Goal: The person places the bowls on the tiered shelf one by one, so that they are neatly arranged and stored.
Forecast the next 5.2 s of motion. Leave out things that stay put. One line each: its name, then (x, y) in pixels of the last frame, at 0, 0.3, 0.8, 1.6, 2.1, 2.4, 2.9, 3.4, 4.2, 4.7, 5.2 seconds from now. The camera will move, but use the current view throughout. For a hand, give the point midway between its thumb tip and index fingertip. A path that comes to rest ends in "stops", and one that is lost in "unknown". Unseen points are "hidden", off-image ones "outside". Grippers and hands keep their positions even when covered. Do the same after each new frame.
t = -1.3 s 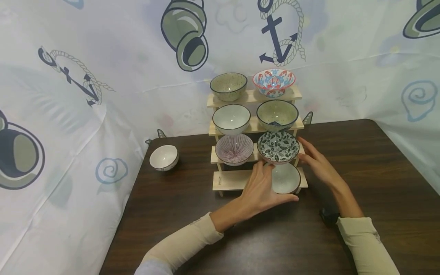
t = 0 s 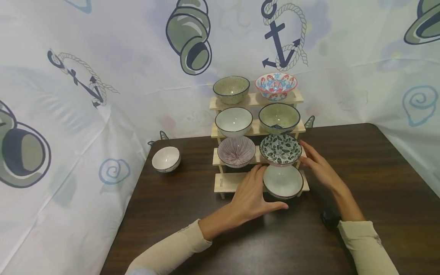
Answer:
left hand: (271, 185) (264, 187) (253, 192) (223, 196) (203, 190) (192, 184) (182, 173) (176, 165) (171, 158) (168, 155) (167, 155)

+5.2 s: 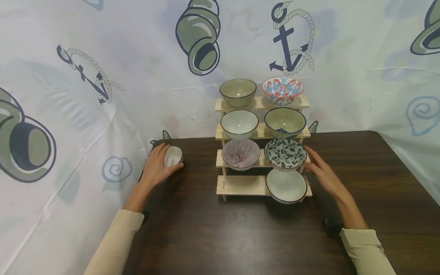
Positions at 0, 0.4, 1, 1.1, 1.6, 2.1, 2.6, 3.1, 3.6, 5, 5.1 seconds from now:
white bowl with patterned outside: (170, 157) (170, 157) (171, 157) (171, 157) (169, 158) (170, 157) (176, 162) (186, 171) (196, 176) (227, 191) (229, 191)
left hand: (171, 154) (169, 155) (170, 156) (170, 156) (169, 155) (171, 156) (179, 163) (189, 172) (198, 179) (228, 195) (229, 195)

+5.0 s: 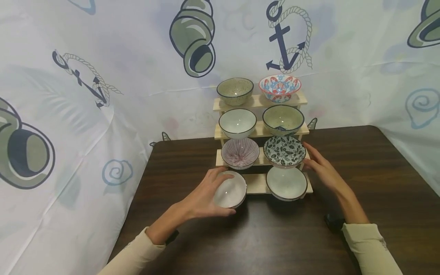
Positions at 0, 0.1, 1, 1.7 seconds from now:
white bowl with patterned outside: (228, 190) (230, 191) (241, 187) (244, 185)
left hand: (229, 194) (230, 194) (240, 190) (242, 191)

